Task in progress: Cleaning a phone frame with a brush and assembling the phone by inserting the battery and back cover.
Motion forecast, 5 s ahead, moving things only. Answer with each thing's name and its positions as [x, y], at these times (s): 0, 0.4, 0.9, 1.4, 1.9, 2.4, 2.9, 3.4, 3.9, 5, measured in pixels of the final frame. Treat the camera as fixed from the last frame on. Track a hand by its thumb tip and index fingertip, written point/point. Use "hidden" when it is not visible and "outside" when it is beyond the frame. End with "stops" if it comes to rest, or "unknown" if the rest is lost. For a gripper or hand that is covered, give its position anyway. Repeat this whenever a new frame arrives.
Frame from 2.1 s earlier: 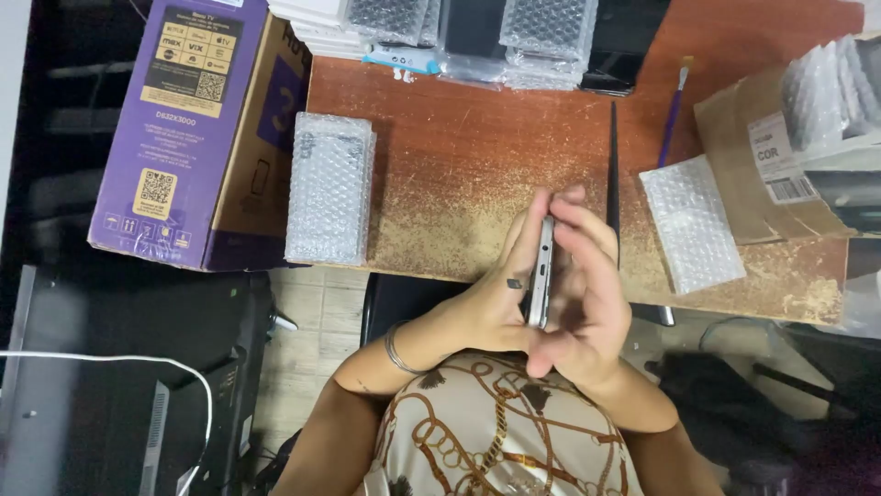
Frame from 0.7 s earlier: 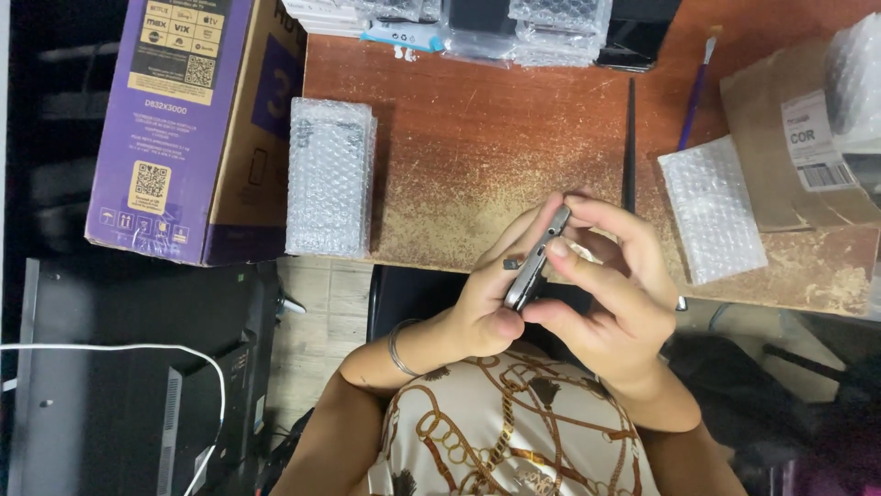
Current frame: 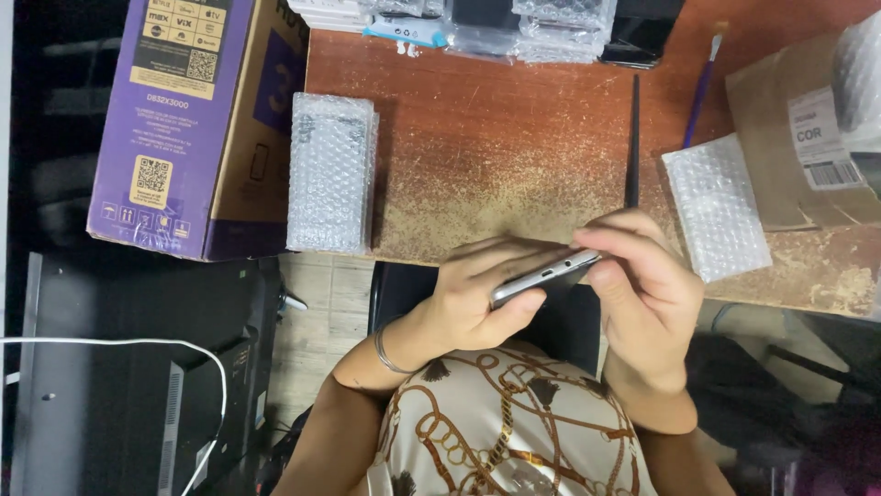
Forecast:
white smartphone body: [545, 276] [542, 302] [530, 295] [523, 314] [520, 268] [532, 252] [554, 267] [554, 276] [538, 245] [548, 224]
left hand: [541, 291]/[564, 251] [552, 309]/[567, 271] [534, 307]/[538, 280] [532, 325]/[507, 303] [530, 274]/[521, 265] [548, 254]/[535, 254] [555, 274]/[553, 259] [559, 279]/[548, 272] [552, 244]/[540, 241] [559, 225]/[559, 214]
right hand: [600, 260]/[583, 229] [593, 282]/[560, 272] [557, 290]/[533, 271] [543, 311]/[542, 304] [538, 273]/[545, 267] [558, 258]/[547, 249] [588, 279]/[568, 256] [582, 287]/[573, 264] [548, 245]/[548, 235] [556, 230]/[561, 235]

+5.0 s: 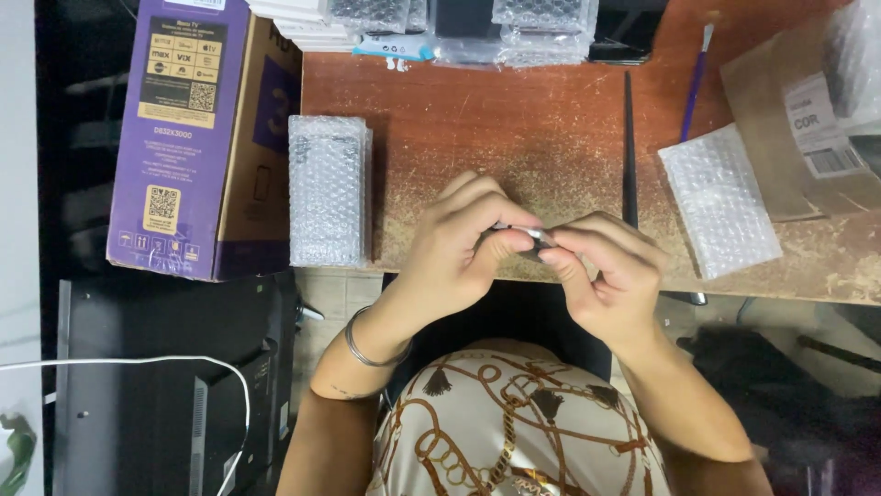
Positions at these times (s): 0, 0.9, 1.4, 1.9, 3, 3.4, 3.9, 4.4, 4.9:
white smartphone body: [529, 234] [532, 244] [540, 244] [536, 244] [539, 234] [543, 222] [561, 210] [571, 210] [529, 211]
black phone back cover: hidden hidden [518, 242] [503, 234] [488, 216] [470, 206] [487, 199] [454, 186] [445, 160]
left hand: [536, 237]/[537, 224] [500, 223]/[475, 159] [534, 221]/[535, 178] [525, 234]/[536, 184] [509, 212]/[527, 180] [491, 206]/[510, 176] [500, 212]/[505, 163] [471, 153]/[464, 125] [471, 172]/[487, 164]
right hand: [539, 239]/[545, 243] [544, 258]/[556, 252] [550, 273]/[530, 234] [552, 275]/[536, 235] [529, 260]/[550, 218] [558, 248]/[568, 216] [575, 213]/[565, 203] [594, 211]/[588, 189] [592, 207]/[591, 176]

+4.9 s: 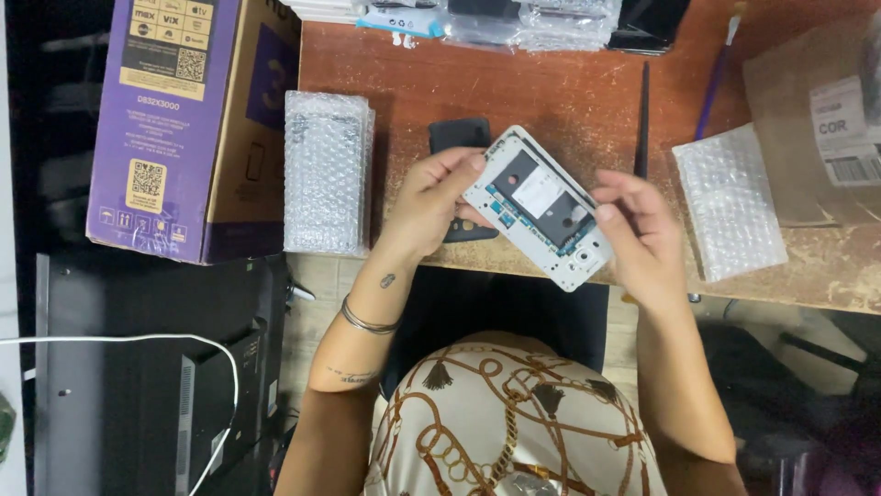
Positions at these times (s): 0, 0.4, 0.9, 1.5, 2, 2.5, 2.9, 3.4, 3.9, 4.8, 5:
white smartphone body: [540, 207] [537, 192] [528, 199] [525, 217] [546, 230] [561, 245] [557, 260] [572, 277] [573, 284] [588, 264] [594, 260]
left hand: [482, 162]/[498, 155] [449, 173]/[473, 159] [468, 205]/[465, 171] [465, 219]/[459, 193] [515, 228]/[509, 189] [550, 241]/[544, 231] [539, 236]/[542, 234] [584, 276]/[573, 266] [579, 286]/[582, 249] [507, 278]/[513, 271] [519, 267]/[520, 257]
right hand: [605, 207]/[606, 174] [607, 220]/[617, 194] [599, 228]/[610, 200] [598, 232]/[602, 201] [593, 212]/[584, 213] [585, 232]/[576, 223] [599, 258]/[583, 229] [598, 282]/[592, 264] [614, 273]/[626, 251] [647, 247]/[643, 241] [663, 252]/[662, 243]

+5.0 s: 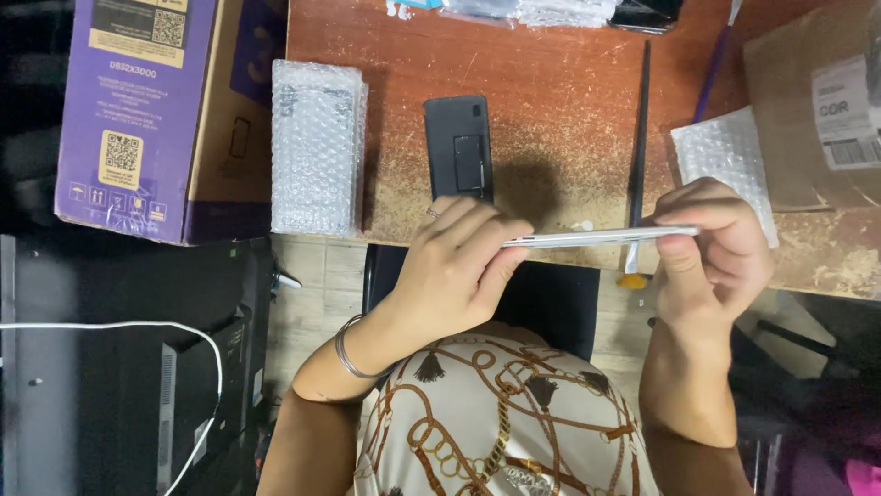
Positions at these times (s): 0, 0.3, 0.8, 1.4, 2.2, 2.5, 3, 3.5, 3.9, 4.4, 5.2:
white smartphone body: [599, 238] [606, 241] [580, 246] [571, 258] [540, 232] [506, 209] [486, 195] [528, 212] [531, 215] [526, 214] [509, 218]
black brush with yellow bristles: [639, 165] [639, 165] [639, 165] [639, 165] [639, 165] [639, 165] [707, 219] [705, 302] [705, 314] [695, 326] [676, 260]
left hand: [522, 245]/[523, 236] [555, 238]/[542, 240] [574, 267]/[559, 231] [545, 242]/[560, 229] [506, 205]/[526, 177] [474, 163]/[552, 133] [416, 155]/[537, 134] [477, 177]/[581, 198] [479, 179]/[579, 167] [472, 179]/[577, 167] [448, 205]/[560, 192]
right hand: [670, 230]/[667, 222] [674, 244]/[662, 227] [629, 249]/[638, 231] [588, 258]/[592, 250] [578, 231]/[559, 237] [591, 201]/[566, 203] [670, 212]/[664, 219] [630, 267]/[646, 263] [619, 277]/[633, 284] [604, 279]/[618, 279] [660, 247]/[670, 241]

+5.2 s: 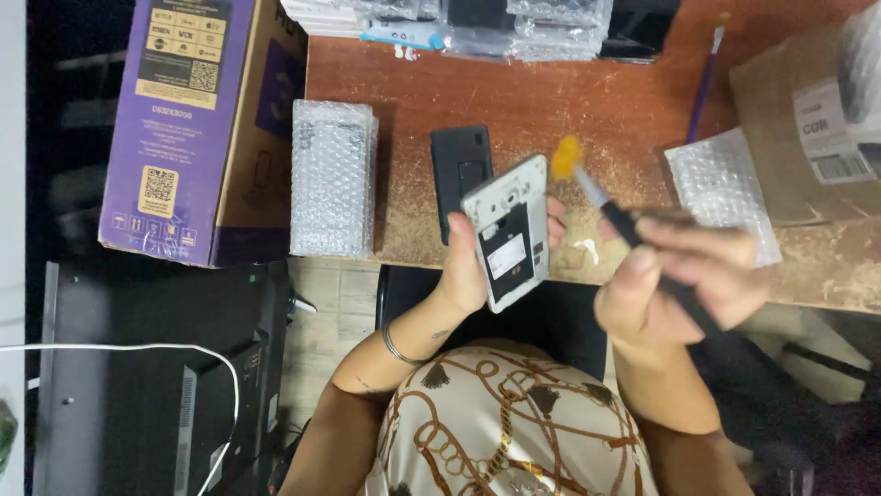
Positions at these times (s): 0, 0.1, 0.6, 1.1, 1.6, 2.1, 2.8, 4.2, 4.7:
white smartphone body: [508, 233] [512, 228] [509, 237] [506, 241] [501, 239] [527, 255] stops
black brush with yellow bristles: [657, 265] [636, 365] [629, 293] [698, 319] [755, 319] [642, 154] [629, 159] [607, 170] [598, 174]
left hand: [451, 222]/[556, 208] [456, 222]/[564, 208] [455, 220]/[559, 240] [435, 211]/[559, 203] [434, 209]/[548, 196] [477, 246]/[572, 232] [465, 232]/[567, 229] [472, 234]/[565, 236] [475, 234]/[564, 229]
right hand: [641, 253]/[653, 249] [576, 339]/[605, 332] [610, 312]/[630, 298] [641, 303]/[660, 303] [681, 304]/[696, 310] [562, 226]/[572, 210] [553, 223]/[565, 204] [555, 229]/[555, 213] [561, 225]/[564, 228]

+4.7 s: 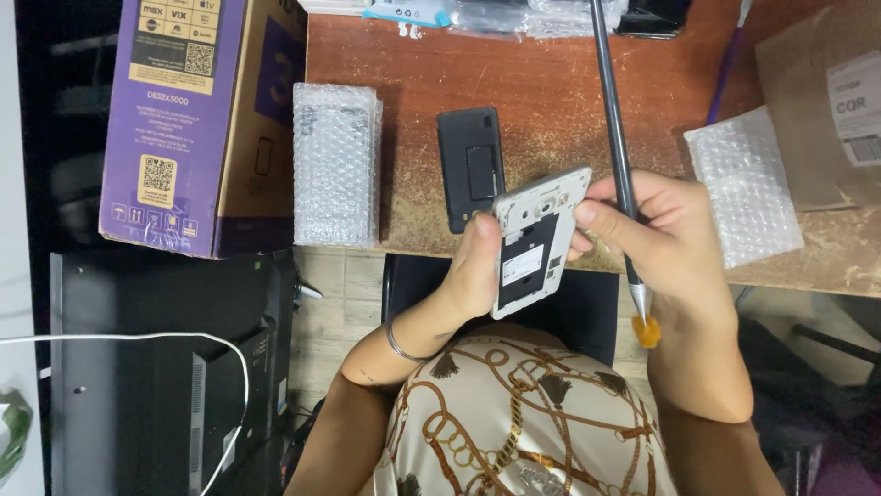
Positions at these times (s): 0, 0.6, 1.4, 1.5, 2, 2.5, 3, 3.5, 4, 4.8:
white smartphone body: [538, 242] [524, 233] [514, 223] [514, 221] [512, 217] [493, 194] [490, 192] [519, 213] [529, 218] [524, 213]
black brush with yellow bristles: [618, 158] [619, 159] [740, 249] [741, 245] [721, 259] [687, 320] [676, 326] [653, 330] [671, 335] [679, 342]
left hand: [484, 223]/[578, 216] [469, 215]/[570, 210] [453, 173]/[552, 167] [452, 174]/[562, 175] [447, 171]/[556, 171] [420, 162]/[532, 152] [416, 163]/[521, 149] [452, 174]/[557, 179] [466, 177]/[581, 200] [460, 173]/[573, 184]
right hand: [576, 212]/[578, 216] [577, 192]/[570, 188] [697, 215]/[691, 221] [706, 208]/[700, 212] [675, 223]/[664, 223] [627, 284]/[623, 289] [624, 294]/[613, 297] [577, 294]/[577, 290] [604, 296]/[604, 286] [571, 288]/[574, 298]

